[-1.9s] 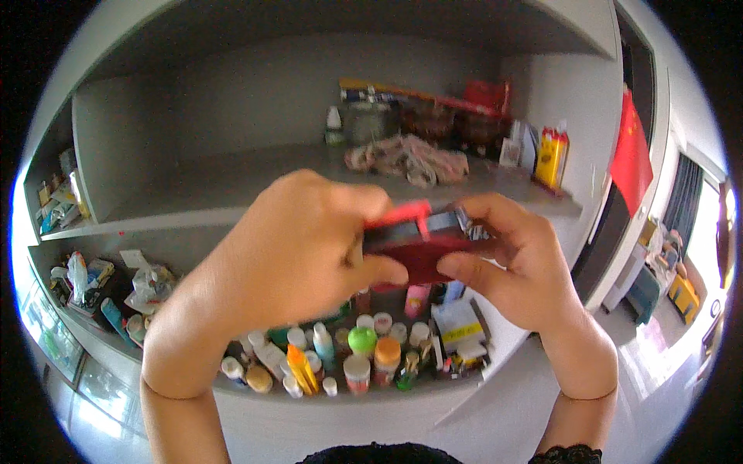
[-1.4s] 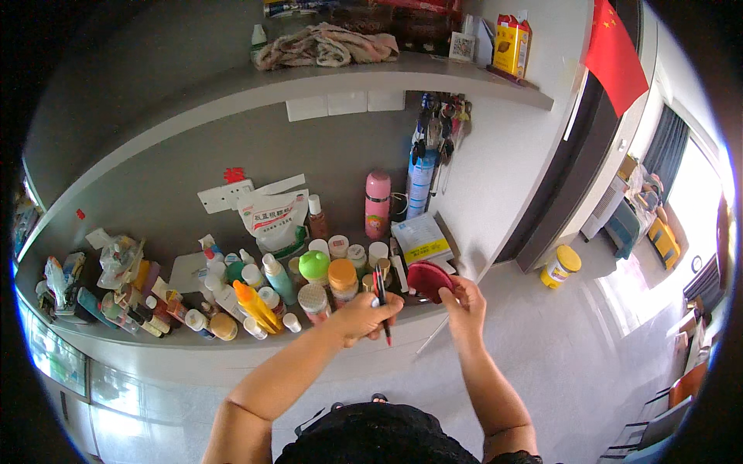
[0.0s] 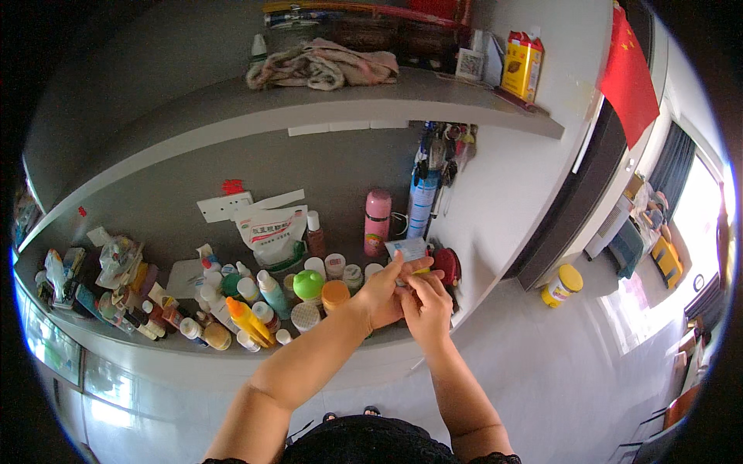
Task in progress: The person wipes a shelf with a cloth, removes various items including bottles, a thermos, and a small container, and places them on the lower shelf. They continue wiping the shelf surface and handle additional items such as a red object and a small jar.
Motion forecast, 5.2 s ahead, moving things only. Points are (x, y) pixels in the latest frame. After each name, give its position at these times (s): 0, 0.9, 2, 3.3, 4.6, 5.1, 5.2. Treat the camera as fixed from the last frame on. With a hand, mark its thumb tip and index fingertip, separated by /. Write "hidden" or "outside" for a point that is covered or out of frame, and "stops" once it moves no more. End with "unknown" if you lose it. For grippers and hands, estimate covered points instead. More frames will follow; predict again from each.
pinkish-gray cloth: (322, 67) (322, 67) (296, 70) (284, 74) (315, 67) stops
red and yellow incense stick pack: (366, 12) (366, 12) (366, 12) outside (351, 333) (415, 294) (425, 300)
left hand: (396, 250)/(429, 262) (308, 330)/(323, 321) (264, 51)/(255, 49) outside (288, 341)/(316, 296) (422, 310)/(427, 314) (431, 305)/(436, 311)
right hand: (405, 289)/(408, 274) (379, 324)/(377, 309) (310, 87)/(303, 74) (298, 91)/(295, 62) (388, 355)/(386, 325) (433, 294)/(427, 302) (447, 298)/(439, 305)

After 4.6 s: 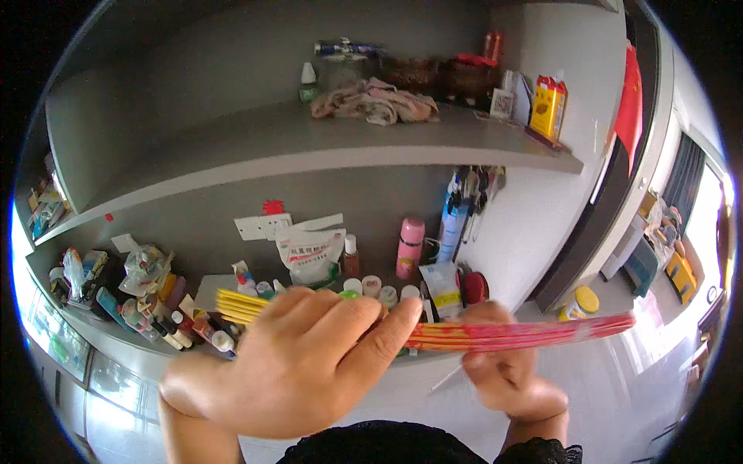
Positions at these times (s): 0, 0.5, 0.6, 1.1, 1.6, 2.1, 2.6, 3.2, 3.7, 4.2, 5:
red and yellow incense stick pack: (430, 335) (452, 313) (460, 319) (459, 308) (436, 305) (435, 302) (434, 297) (444, 305) stops
blue bottle with silver cap: (339, 49) (339, 49) (339, 49) (339, 49) (339, 49) (339, 49) (339, 49) (339, 49) (339, 49) (355, 30) (414, 268)
small tube with clear cap: (371, 51) (371, 51) (371, 51) (371, 51) (371, 51) (371, 51) (371, 51) hidden hidden hidden (487, 278)
left hand: (373, 344)/(410, 304) (458, 328)/(462, 332) (465, 324)/(469, 330) (463, 317)/(466, 321) (447, 327)/(449, 325) (453, 335)/(448, 321) (444, 340)/(438, 307) (341, 43)/(340, 37) (320, 56)/(312, 57) (305, 55)/(298, 59) (396, 296)/(394, 230)
right hand: (452, 355)/(452, 330) (469, 313)/(462, 321) (480, 318)/(472, 324) (468, 336)/(466, 328) (452, 330)/(451, 320) (446, 327)/(449, 319) (442, 306)/(447, 298) (484, 46)/(491, 44) (388, 59)/(379, 43) (393, 46)/(386, 30) (468, 294)/(464, 254)

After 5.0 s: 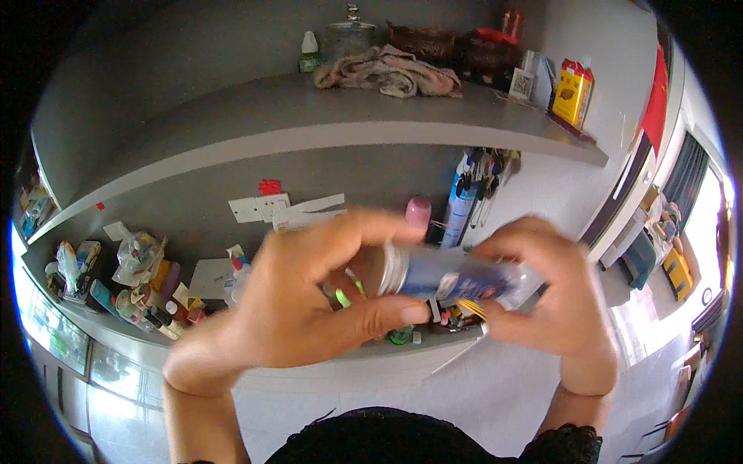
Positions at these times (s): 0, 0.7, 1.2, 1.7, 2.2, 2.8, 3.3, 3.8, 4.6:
blue bottle with silver cap: (441, 276) (349, 361) (313, 326) (323, 316) (323, 327) (312, 328) (309, 328) stops
small tube with clear cap: (520, 284) (377, 369) (367, 370) (361, 376) (357, 374) (331, 346) (327, 337) (321, 327) (321, 327)
left hand: (416, 308)/(411, 224) (357, 368)/(342, 350) (324, 332)/(304, 317) (326, 323)/(313, 300) (323, 332)/(311, 312) (318, 346)/(316, 329) (305, 313)/(306, 295) (316, 35)/(315, 26) (370, 67)/(331, 65)
right hand: (492, 297)/(488, 251) (369, 371)/(369, 352) (358, 375)/(358, 360) (349, 381)/(350, 367) (346, 379)/(347, 364) (331, 352)/(326, 324) (331, 327)/(321, 284) (394, 14)/(393, 1) (339, 42)/(362, 26)

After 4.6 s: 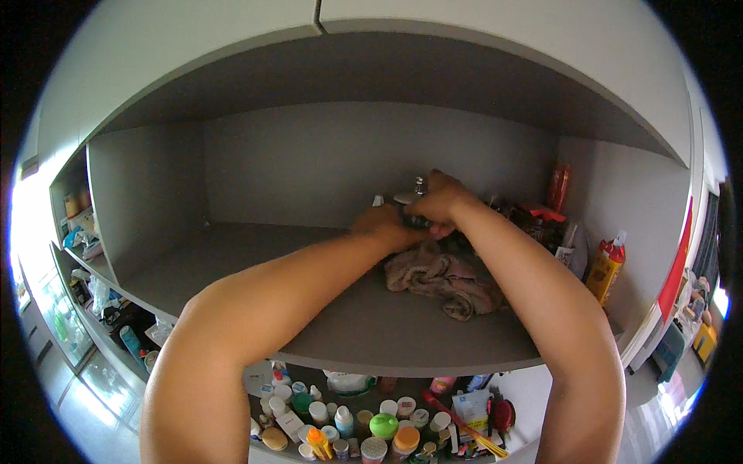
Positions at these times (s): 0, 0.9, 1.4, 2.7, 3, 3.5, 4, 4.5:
glass jar with bear-knob lid: (414, 212) (363, 226) (298, 242) (234, 460) (164, 430) (115, 389) (103, 360) (90, 346)
left hand: (431, 241)/(395, 227) (383, 264)/(362, 227) (311, 279)/(298, 219) outside/(226, 436) (174, 456)/(163, 414) (124, 406)/(115, 380) (109, 374)/(104, 354) (95, 362)/(94, 342)
right hand: (407, 216)/(427, 192) (368, 251)/(384, 197) (322, 263)/(344, 191) outside/(249, 444) (177, 452)/(175, 419) (120, 400)/(120, 375) (108, 371)/(108, 351) (93, 357)/(95, 342)

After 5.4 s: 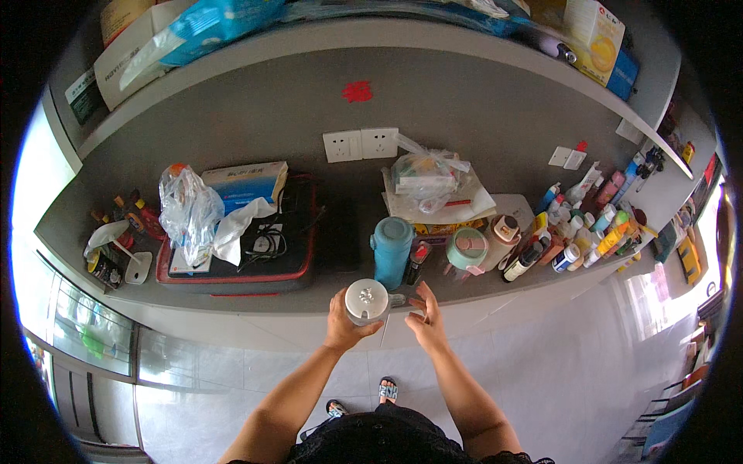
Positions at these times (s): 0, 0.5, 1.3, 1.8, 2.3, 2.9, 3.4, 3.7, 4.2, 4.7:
glass jar with bear-knob lid: (367, 303) (376, 289) (383, 280) (403, 278) stops
small green bottle with white cap: (638, 96) (638, 96) (638, 96) (638, 96) (638, 96) (638, 96) (624, 90) (625, 91) (692, 174) (636, 253)
left hand: (379, 324)/(350, 287) (382, 312)/(359, 277) (390, 304)/(359, 272) (410, 312)/(384, 302) (667, 225)/(677, 212) (674, 146)/(673, 138) (628, 93)/(616, 79) (629, 93)/(617, 84) (690, 177)/(682, 161) (635, 244)/(628, 252)
right hand: (404, 317)/(422, 282) (400, 302)/(423, 272) (398, 296)/(423, 271) (461, 333)/(476, 291) (655, 225)/(666, 199) (664, 117)/(660, 107) (667, 144)/(659, 129) (660, 136)/(656, 127) (699, 190)/(699, 164) (639, 253)/(630, 245)

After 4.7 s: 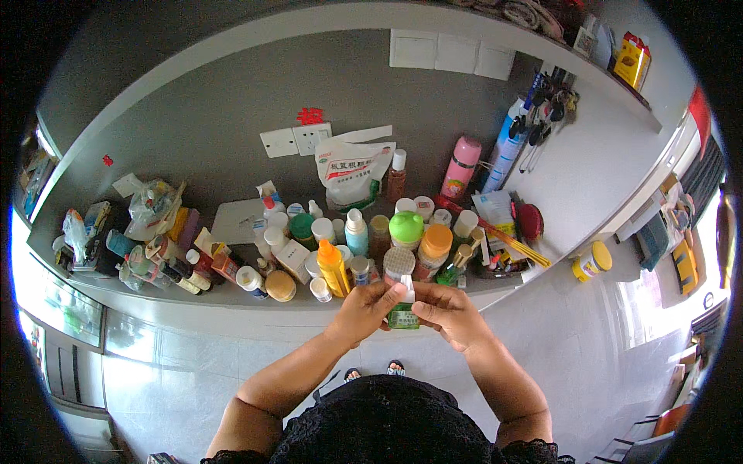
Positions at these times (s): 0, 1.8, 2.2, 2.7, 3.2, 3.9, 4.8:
pinkish-gray cloth: (511, 12) (511, 12) (511, 12) (511, 12) outside outside (381, 1)
small green bottle with white cap: (404, 306) (467, 281) stops
left hand: (401, 287)/(403, 298) (414, 323)/(407, 303) (448, 310)/(448, 286) outside outside (268, 3)/outside (269, 2)/outside
right hand: (413, 308)/(405, 285) (457, 285)/(473, 283) (475, 267)/(489, 269) outside outside outside (427, 10)/(385, 4)

